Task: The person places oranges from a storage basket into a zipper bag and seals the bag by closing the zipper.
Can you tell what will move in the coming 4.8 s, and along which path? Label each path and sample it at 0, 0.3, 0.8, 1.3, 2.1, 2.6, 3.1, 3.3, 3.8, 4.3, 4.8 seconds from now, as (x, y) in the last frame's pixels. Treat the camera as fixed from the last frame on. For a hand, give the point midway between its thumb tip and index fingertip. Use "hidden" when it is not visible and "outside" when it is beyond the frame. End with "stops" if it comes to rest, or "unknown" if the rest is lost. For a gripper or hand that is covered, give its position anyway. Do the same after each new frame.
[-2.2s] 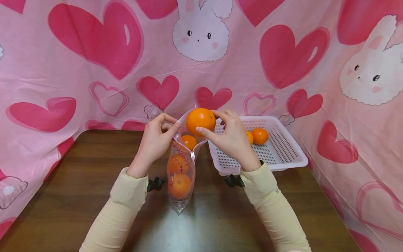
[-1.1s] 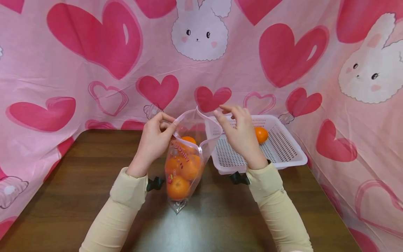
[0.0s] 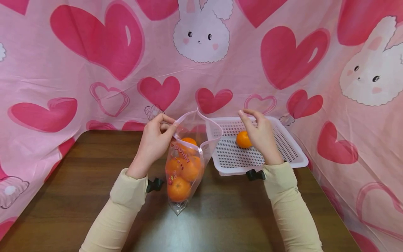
orange: (244, 140) (244, 140) (244, 140) (244, 140) (244, 141) (241, 144) (240, 142) (240, 141) (238, 130) (234, 118) (232, 107)
right hand: (242, 111) (247, 112) (246, 119) (244, 121) (242, 138) (240, 143) (239, 141) (239, 139) (239, 129) (235, 116) (235, 105)

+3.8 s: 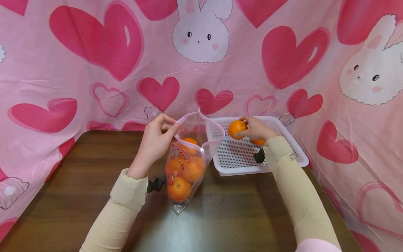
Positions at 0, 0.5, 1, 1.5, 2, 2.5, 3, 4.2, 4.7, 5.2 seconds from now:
orange: (237, 130) (233, 117) (232, 107) (223, 110) (215, 120) (214, 130) (204, 147) stops
right hand: (239, 129) (235, 116) (235, 104) (227, 108) (218, 118) (214, 129) (215, 126) (252, 104) (264, 105) (266, 113)

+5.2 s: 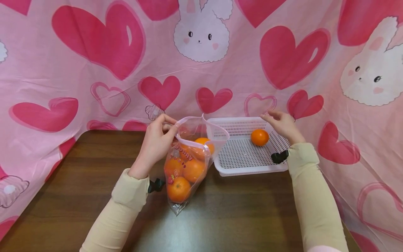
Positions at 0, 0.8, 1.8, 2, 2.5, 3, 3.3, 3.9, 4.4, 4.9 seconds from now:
orange: (259, 137) (259, 138) (257, 152) (256, 150) (251, 141) (248, 133) (248, 123) (240, 113) (226, 115) (210, 125)
right hand: (266, 113) (263, 133) (253, 148) (253, 146) (249, 138) (249, 128) (248, 117) (243, 106) (230, 109) (211, 121)

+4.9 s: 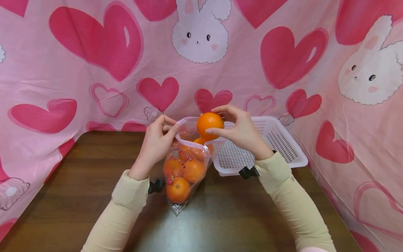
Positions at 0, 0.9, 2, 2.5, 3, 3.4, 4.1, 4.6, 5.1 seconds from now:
clear zipper bag with pink print: (186, 162) (186, 162) (183, 165) (187, 163) (188, 160) (187, 160) (185, 162) (179, 161) (178, 160)
orange: (210, 126) (193, 154) (190, 154) (197, 147) (195, 145) (191, 147) (184, 151) (176, 151) (174, 152)
left hand: (177, 126) (177, 125) (177, 127) (184, 132) (179, 130) (167, 123) (174, 119) (159, 119) (146, 123)
right hand: (210, 121) (214, 121) (212, 134) (204, 127) (202, 123) (201, 124) (202, 124) (210, 149) (213, 146)

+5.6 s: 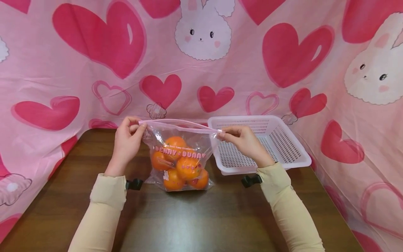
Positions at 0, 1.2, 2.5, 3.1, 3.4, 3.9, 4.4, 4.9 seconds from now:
left hand: (142, 123) (211, 136) (192, 133) (193, 132) (189, 132) (181, 132) (172, 132) (160, 129)

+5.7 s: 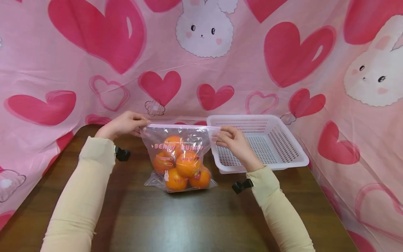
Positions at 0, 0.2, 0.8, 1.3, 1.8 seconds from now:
clear zipper bag with pink print: (179, 157) (176, 153) (174, 148) (171, 148) (170, 149)
left hand: (149, 124) (143, 122) (147, 134) (155, 149) (154, 145)
right hand: (217, 131) (207, 135) (187, 145) (187, 146) (192, 146)

